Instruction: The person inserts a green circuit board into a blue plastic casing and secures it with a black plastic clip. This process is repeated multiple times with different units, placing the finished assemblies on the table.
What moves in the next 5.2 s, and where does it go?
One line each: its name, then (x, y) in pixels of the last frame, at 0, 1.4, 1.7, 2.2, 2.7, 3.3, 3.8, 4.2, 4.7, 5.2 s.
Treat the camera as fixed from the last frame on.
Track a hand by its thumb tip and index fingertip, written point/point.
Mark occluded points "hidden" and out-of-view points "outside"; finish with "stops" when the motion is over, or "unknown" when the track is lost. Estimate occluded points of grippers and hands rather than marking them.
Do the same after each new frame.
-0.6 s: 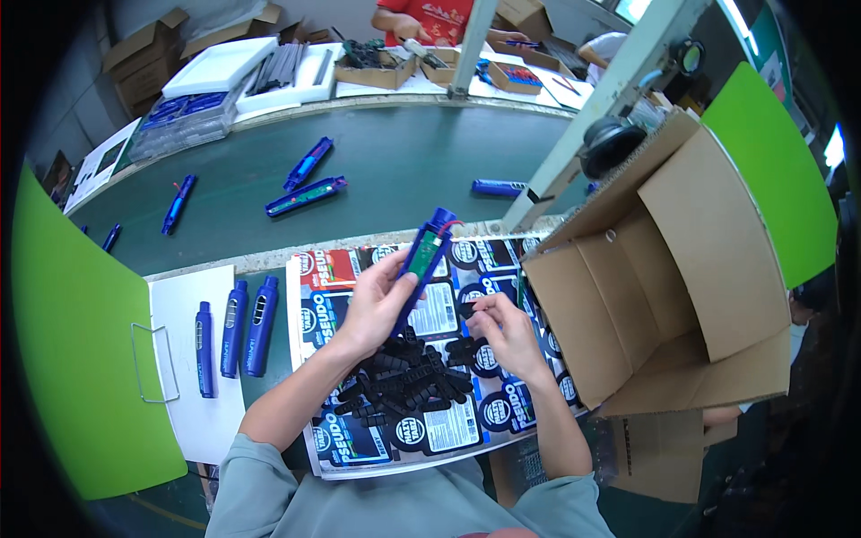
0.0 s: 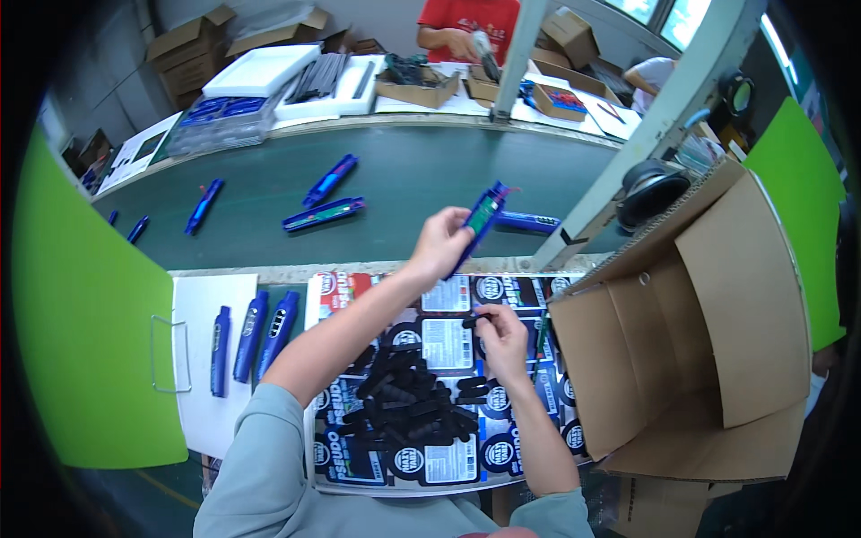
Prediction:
blue plastic casing with circuit board: (476, 229) (485, 194) stops
blue plastic casing: (526, 222) (520, 221) (493, 246) (476, 314) (466, 318) (459, 321) (450, 320) (444, 320) (436, 315) (451, 325)
black plastic clip: (472, 320) (468, 323) (475, 316) (484, 304) (476, 313) (468, 307) (456, 308) (454, 309) (457, 293) (471, 304)
green circuit board: (542, 335) (542, 335) (542, 335) hidden hidden hidden hidden (509, 370) (533, 324) (466, 337)
left hand: (472, 229)/(473, 217) (503, 233)/(507, 217) (478, 246)/(484, 247) (461, 314)/(470, 301) (465, 327)/(468, 314) (451, 321)/(453, 303) (440, 322)/(446, 305) (439, 323)/(444, 307) (436, 303)/(452, 291) (445, 317)/(464, 301)
right hand: (480, 320)/(480, 310) (474, 325)/(478, 311) (483, 316)/(487, 306) (496, 308)/(505, 296) (486, 314)/(498, 305) (518, 323)/(526, 309) (528, 353)/(534, 346) (502, 342)/(509, 329) (562, 307)/(574, 283) (490, 330)/(502, 308)

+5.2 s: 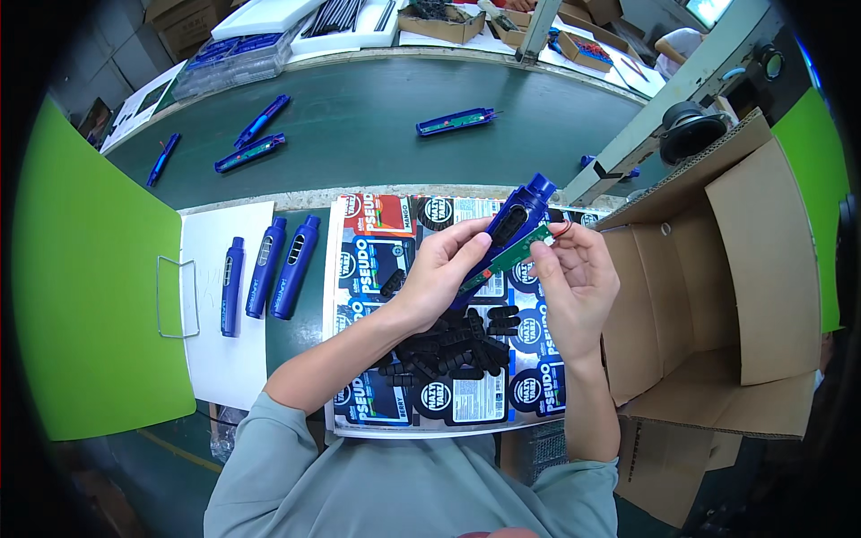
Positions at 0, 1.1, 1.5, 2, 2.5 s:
blue plastic casing: (502, 238) (510, 240) (508, 239) (492, 176) (516, 136)
green circuit board: (509, 257) (512, 239) (510, 238) (495, 171) (519, 134)
left hand: (485, 236)/(501, 223) (499, 256)/(508, 230) (492, 258)/(499, 233) (477, 184)/(481, 170) (503, 139)/(502, 128)
right hand: (536, 248)/(549, 226) (525, 233)/(553, 205) (516, 231)/(532, 213) (535, 241)/(535, 243) (532, 253)/(532, 255)

